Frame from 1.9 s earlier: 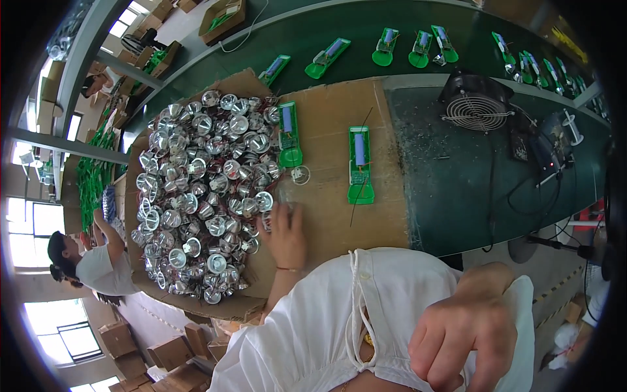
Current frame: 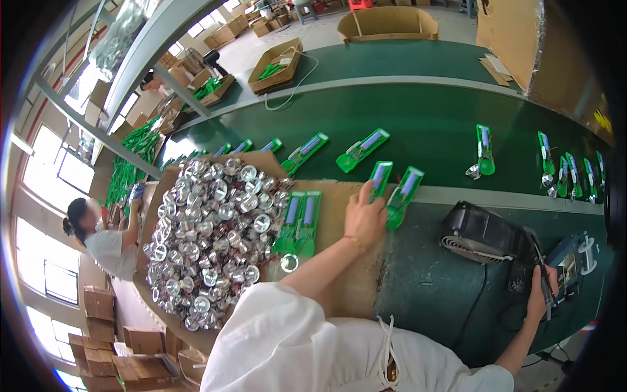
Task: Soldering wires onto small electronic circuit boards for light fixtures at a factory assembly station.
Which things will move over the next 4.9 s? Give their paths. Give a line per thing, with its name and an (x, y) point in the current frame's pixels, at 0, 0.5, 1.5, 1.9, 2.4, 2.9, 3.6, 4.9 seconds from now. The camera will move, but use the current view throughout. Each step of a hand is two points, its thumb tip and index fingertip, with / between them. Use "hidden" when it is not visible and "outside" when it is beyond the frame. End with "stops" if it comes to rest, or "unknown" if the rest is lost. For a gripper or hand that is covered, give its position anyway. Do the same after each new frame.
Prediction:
soldering iron: (544, 279) (541, 302) (393, 304) (392, 299) (388, 301) (395, 299) (394, 295) (446, 300)
green housing with battery and board: (378, 182) (331, 251) (331, 251) (331, 251) (331, 251) (331, 251) (331, 251) (404, 169)
silver reflector with wires: hidden (268, 304) (308, 292) (307, 290) (307, 290) (308, 290) (307, 289) (379, 206)
left hand: (385, 209)/(383, 206) (288, 294)/(280, 283) (320, 273)/(318, 272) (322, 272)/(319, 272) (321, 270)/(319, 271) (321, 271)/(318, 271) (322, 269)/(320, 270) (384, 176)/(380, 177)
right hand: (539, 266)/(542, 265) (536, 306)/(535, 304) (364, 297)/(370, 292) (360, 289)/(367, 289) (359, 290)/(365, 290) (366, 289)/(371, 287) (362, 282)/(367, 283) (435, 290)/(439, 289)

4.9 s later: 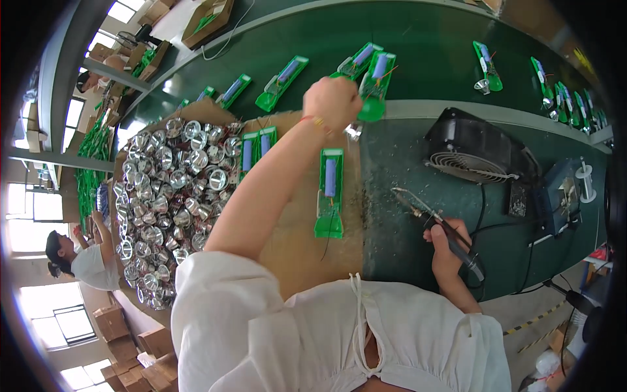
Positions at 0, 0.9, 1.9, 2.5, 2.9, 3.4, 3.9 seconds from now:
soldering iron: (446, 233) (445, 229) (431, 263) (415, 274) (407, 267) (404, 261) (403, 262)
green housing with battery and board: (376, 86) (411, 87) stops
green housing with battery and board: (358, 61) (234, 154) (234, 164) stops
silver reflector with wires: (353, 130) (384, 108) stops
silver reflector with wires: (260, 213) (260, 213) (289, 250) (300, 267) hidden hidden hidden
left hand: (354, 97)/(349, 100) (239, 181)/(225, 155) (289, 246)/(280, 238) (311, 240)/(307, 240) (326, 234)/(323, 238) stops
right hand: (434, 223)/(438, 221) (435, 217)/(436, 216) (418, 253)/(422, 249) (399, 264)/(405, 260) (383, 258)/(390, 255) (383, 250)/(388, 248) (381, 252)/(386, 249)

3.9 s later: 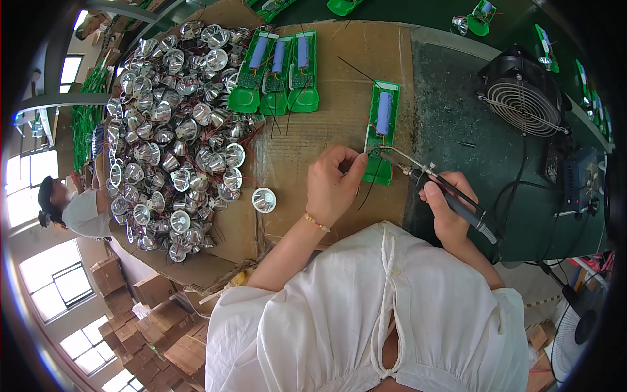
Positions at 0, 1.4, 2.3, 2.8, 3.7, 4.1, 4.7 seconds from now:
soldering iron: (452, 199) (458, 204) (465, 201) (482, 187) (487, 178) (480, 197) (445, 209)
green housing with battery and board: (381, 131) (381, 131) (381, 131) (405, 81) (471, 10) stops
green housing with battery and board: (345, 5) (345, 5) (345, 5) (345, 5) (375, 135) stops
silver reflector with wires: hidden hidden hidden (401, 127) (424, 16) stops
left hand: (363, 155)/(357, 162) (366, 165)/(362, 165) (362, 164)/(358, 165) (384, 109)/(379, 116) (354, 179)/(338, 147) (271, 171)/(265, 180) (353, 166)/(349, 167)
right hand: (429, 183)/(433, 182) (435, 185)/(439, 185) (451, 181)/(451, 179) (475, 171)/(472, 171) (484, 165)/(481, 162) (472, 183)/(470, 178) (423, 201)/(428, 194)

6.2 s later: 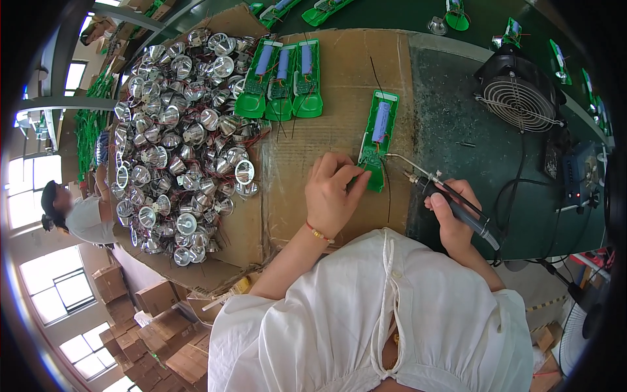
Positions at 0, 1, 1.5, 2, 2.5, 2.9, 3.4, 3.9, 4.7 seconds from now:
soldering iron: (454, 206) (452, 205) (450, 205) (477, 191) (480, 182) (482, 179) (484, 198) (472, 202) (446, 204)
green housing with battery and board: (377, 139) (377, 139) (377, 139) (391, 97) (424, 5) stops
green housing with battery and board: (325, 10) (325, 10) (325, 10) (325, 10) (361, 5) (377, 133) stops
silver reflector with wires: hidden hidden hidden (379, 150) (405, 21) stops
silver reflector with wires: hidden hidden hidden hidden hidden hidden (241, 133) (323, 180) hidden
left hand: (364, 174)/(358, 171) (371, 172)/(364, 176) (370, 170)/(363, 173) (373, 125)/(365, 132) (359, 30)/(352, 2) (366, 152)/(341, 110) (258, 137)/(232, 127) (297, 173)/(287, 175) (360, 166)/(354, 164)
right hand: (433, 194)/(438, 190) (431, 195)/(434, 191) (431, 195)/(436, 191) (464, 177)/(467, 175) (467, 169)/(469, 169) (472, 166)/(472, 162) (471, 183)/(471, 178) (458, 186)/(459, 181) (423, 194)/(430, 188)

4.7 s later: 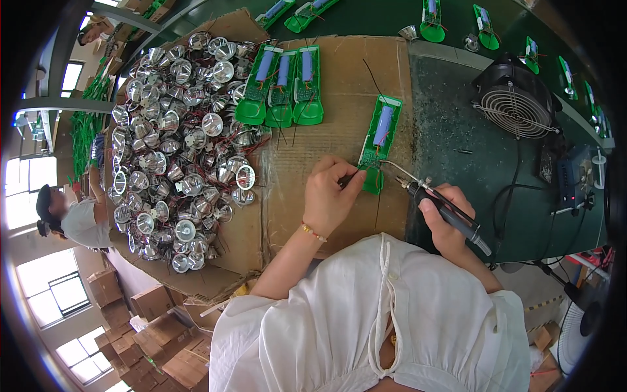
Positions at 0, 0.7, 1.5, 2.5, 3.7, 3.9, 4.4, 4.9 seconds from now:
soldering iron: (445, 210) (447, 215) (449, 213) (445, 208) (472, 181) (473, 183) (476, 181) (483, 184)
green housing with battery and board: (379, 143) (379, 143) (379, 143) (379, 143) outside (425, 7) stops
green housing with battery and board: (309, 13) (309, 13) (309, 13) (309, 13) (309, 13) outside (372, 95) (363, 133)
left hand: (360, 173)/(354, 171) (363, 171)/(356, 172) (362, 171)/(358, 171) (363, 169)/(359, 174) (394, 16)/(387, 19) (364, 11)/outside (376, 125)/(376, 83) (240, 143)/(224, 131)
right hand: (422, 201)/(429, 195) (427, 200)/(432, 196) (428, 200)/(434, 195) (427, 194)/(430, 189) (465, 173)/(463, 175) (466, 172)/(464, 175) (465, 167)/(464, 167) (469, 168)/(468, 166)

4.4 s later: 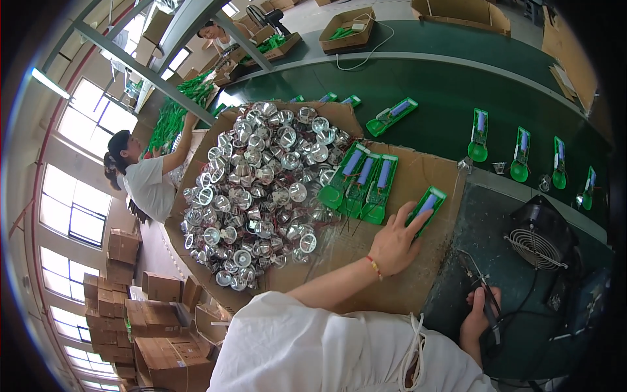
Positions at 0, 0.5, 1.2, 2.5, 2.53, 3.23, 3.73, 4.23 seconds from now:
soldering iron: (486, 299) (489, 303) (444, 308) (444, 304) (444, 304) (448, 301) (468, 305) (478, 304)
green housing with battery and board: (421, 214) (407, 240) (407, 240) (407, 240) (407, 240) (407, 240) (409, 238) (465, 140)
green housing with battery and board: (379, 189) (379, 189) (379, 189) (379, 189) (379, 189) (379, 189) (379, 189) (378, 176)
silver reflector with wires: hidden (302, 213) hidden hidden hidden hidden (379, 286) (436, 157)
left hand: (419, 235)/(430, 202) (311, 213)/(302, 199) (382, 261)/(378, 261) (387, 256)/(384, 257) (387, 255)/(384, 256) (387, 254)/(383, 256) (388, 259)/(384, 262) (392, 205)/(372, 205)
right hand: (480, 286)/(481, 285) (482, 288)/(483, 285) (431, 298)/(439, 295) (430, 290)/(435, 290) (429, 289)/(435, 290) (434, 287)/(438, 285) (464, 291)/(466, 289) (472, 291)/(473, 290)

